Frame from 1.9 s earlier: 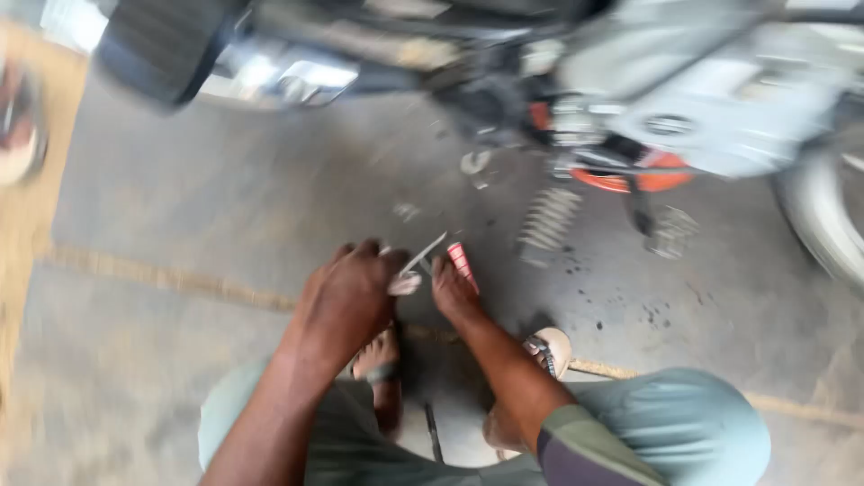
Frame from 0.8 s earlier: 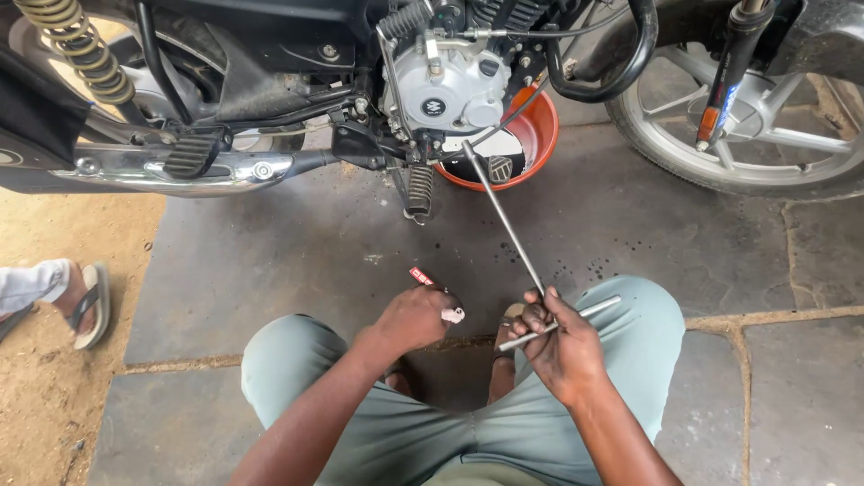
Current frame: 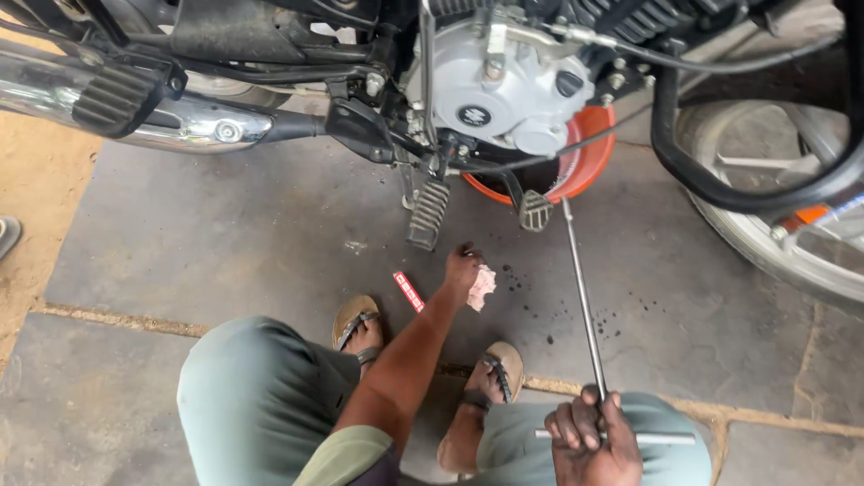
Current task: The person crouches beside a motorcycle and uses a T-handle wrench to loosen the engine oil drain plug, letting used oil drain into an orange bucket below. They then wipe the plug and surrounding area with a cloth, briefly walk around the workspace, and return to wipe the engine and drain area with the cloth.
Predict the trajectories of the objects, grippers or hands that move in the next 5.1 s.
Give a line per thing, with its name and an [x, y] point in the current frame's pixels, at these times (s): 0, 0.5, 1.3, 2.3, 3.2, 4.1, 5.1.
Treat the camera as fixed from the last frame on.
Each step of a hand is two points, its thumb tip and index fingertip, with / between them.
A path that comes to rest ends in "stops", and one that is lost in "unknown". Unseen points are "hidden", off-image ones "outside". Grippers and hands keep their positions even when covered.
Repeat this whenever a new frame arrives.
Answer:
steel T-handle wrench: [587, 324] [576, 321] [599, 318] [516, 271] [506, 245] [541, 250] [556, 264]
crumpled pink rag: [481, 286] [498, 242] [454, 302] [460, 378] stops
orange plastic basin: [537, 149] [524, 158] [545, 180] stops
left hand: [479, 258]/[475, 240] [494, 214]/[490, 209] [459, 270]/[451, 254] [508, 266]/[522, 235] [553, 370]/[524, 350] [499, 270]/[514, 282] [536, 302]/[549, 265]
right hand: [617, 398]/[588, 400] [607, 383]/[577, 383] [623, 385]/[592, 383] [510, 345]/[492, 341] [508, 305]/[490, 292] [526, 303]/[526, 304] [558, 324]/[540, 329]

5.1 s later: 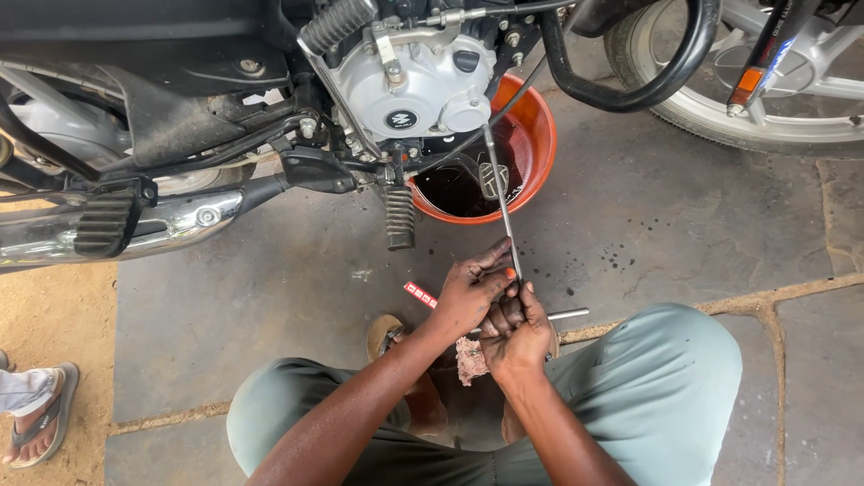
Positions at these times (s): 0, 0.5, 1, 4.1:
steel T-handle wrench: [509, 229] [507, 229] [480, 239] hidden
left hand: [504, 272]/[505, 233] [554, 297]/[538, 248] [558, 338]/[526, 328] [476, 238]/[485, 239]
right hand: [532, 284]/[515, 296] [557, 344]/[519, 297] [489, 310]/[490, 292] [473, 279]/[466, 281]

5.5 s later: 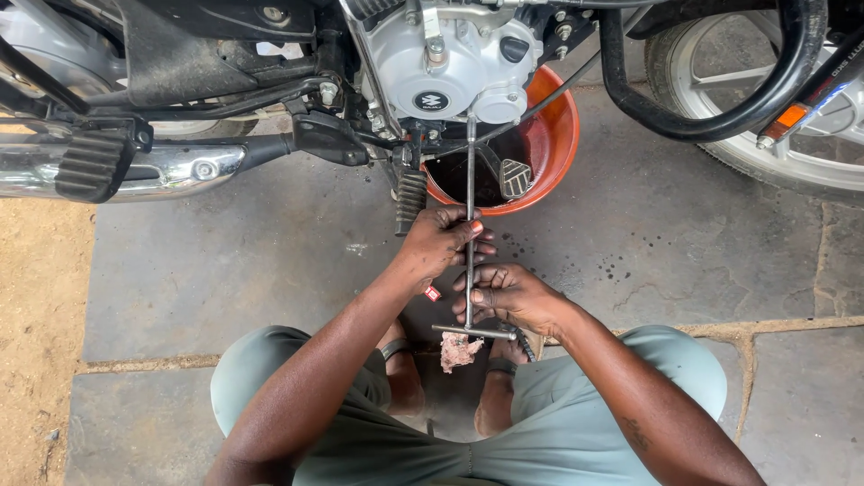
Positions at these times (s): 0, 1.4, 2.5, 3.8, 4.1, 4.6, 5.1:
steel T-handle wrench: [470, 227] [472, 225] [510, 223] [507, 221] [503, 221] [502, 225] [509, 225]
left hand: [477, 222]/[482, 221] [470, 217]/[480, 208] [513, 224]/[522, 217] [515, 240]/[519, 236] [509, 239]/[513, 237] stops
right hand: [473, 295]/[459, 288] [474, 292]/[454, 278] [510, 287]/[494, 278] [504, 312]/[473, 294] [492, 309]/[485, 294] [494, 332]/[478, 292] [513, 326]/[482, 279]

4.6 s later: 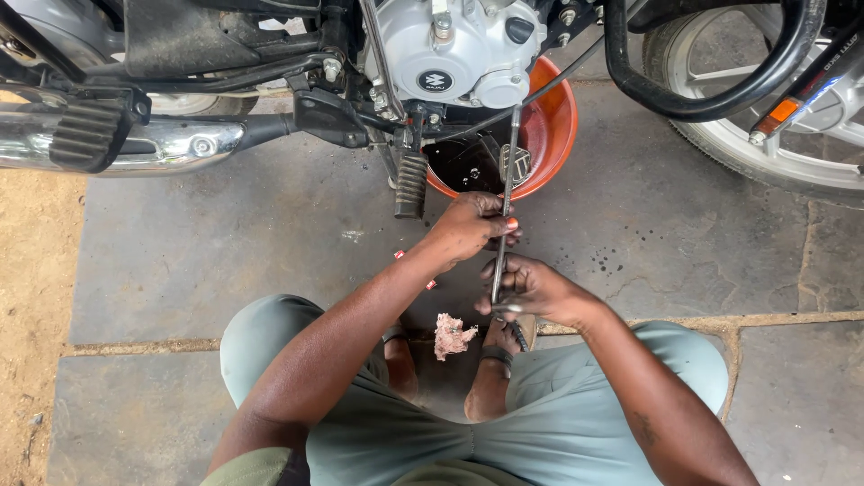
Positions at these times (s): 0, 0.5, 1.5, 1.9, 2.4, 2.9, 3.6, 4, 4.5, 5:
steel T-handle wrench: [508, 209] [514, 209] [514, 212] [535, 209] [526, 207] [521, 204] [543, 211] [541, 204] [531, 207] [532, 199]
left hand: [512, 222]/[515, 218] [518, 219]/[518, 215] [534, 317]/[476, 268] [511, 301]/[557, 328] [498, 289]/[538, 322] [491, 300]/[527, 307] [470, 335]/[471, 326] [479, 322]/[482, 315] [541, 219]/[547, 236] [539, 208]/[549, 231]
right hand: [499, 312]/[482, 275] [518, 305]/[487, 261] [503, 272]/[493, 259] [529, 262]/[515, 248] [524, 262]/[506, 247] [514, 268]/[502, 248] [541, 264]/[524, 254] [541, 268]/[521, 252] [528, 266]/[517, 251] [548, 352]/[557, 323]

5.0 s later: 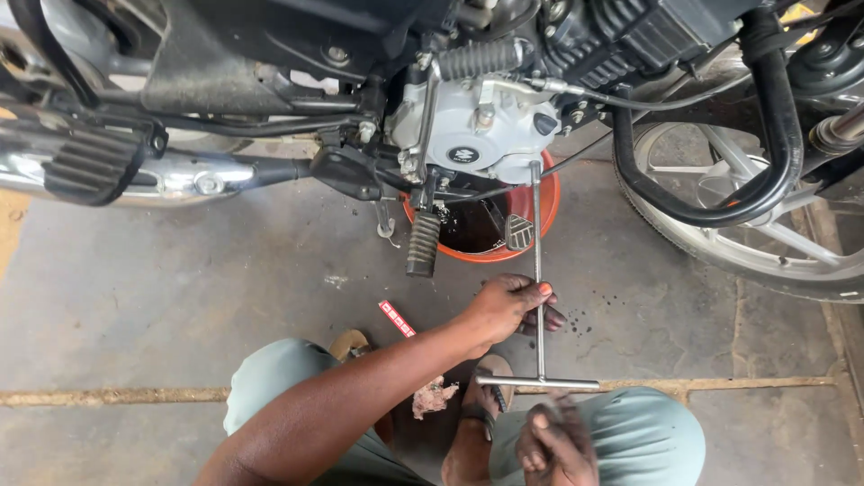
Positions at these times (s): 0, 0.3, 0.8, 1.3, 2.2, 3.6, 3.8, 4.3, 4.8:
steel T-handle wrench: [539, 274] [555, 281] [547, 272] [554, 270] [540, 274] [507, 274] [497, 271] [489, 277] [524, 295]
left hand: [547, 284]/[552, 305] [562, 281]/[571, 297] [556, 297]/[565, 312] [564, 293]/[573, 313] [557, 291]/[568, 304] [525, 291]/[510, 293] [512, 289]/[488, 284] [499, 270]/[502, 279] [530, 282]/[535, 290]
right hand: [547, 424]/[555, 395] [451, 458]/[447, 448] [517, 408]/[534, 385] outside [491, 424]/[490, 393] [487, 363]/[498, 332] [514, 339]/[508, 344] [484, 344]/[474, 336] [525, 368]/[511, 358]

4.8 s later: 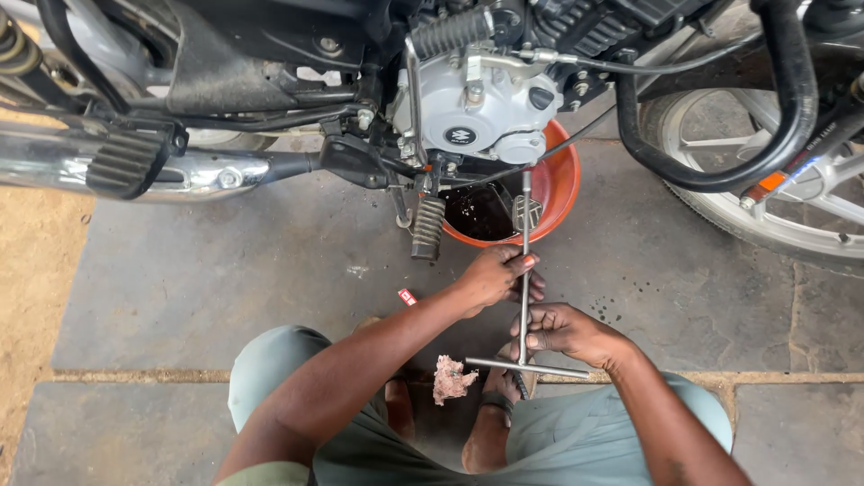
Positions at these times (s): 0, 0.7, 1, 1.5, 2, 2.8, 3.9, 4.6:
steel T-handle wrench: [525, 270] [523, 261] [524, 260] [528, 256] [529, 252] [535, 260] [531, 258] [534, 245]
left hand: [531, 257]/[538, 265] [529, 248]/[538, 254] [541, 267]/[521, 264] [538, 260]/[538, 259] [539, 269]/[533, 269] [540, 275]/[542, 271] [537, 271]/[541, 266] [542, 283]/[542, 287]
right hand: [527, 343]/[513, 334] [523, 333]/[513, 324] [520, 333]/[514, 326] [505, 340]/[502, 324] [512, 351]/[513, 313] [534, 334]/[552, 307] [532, 357]/[529, 357] [521, 366]/[538, 351]

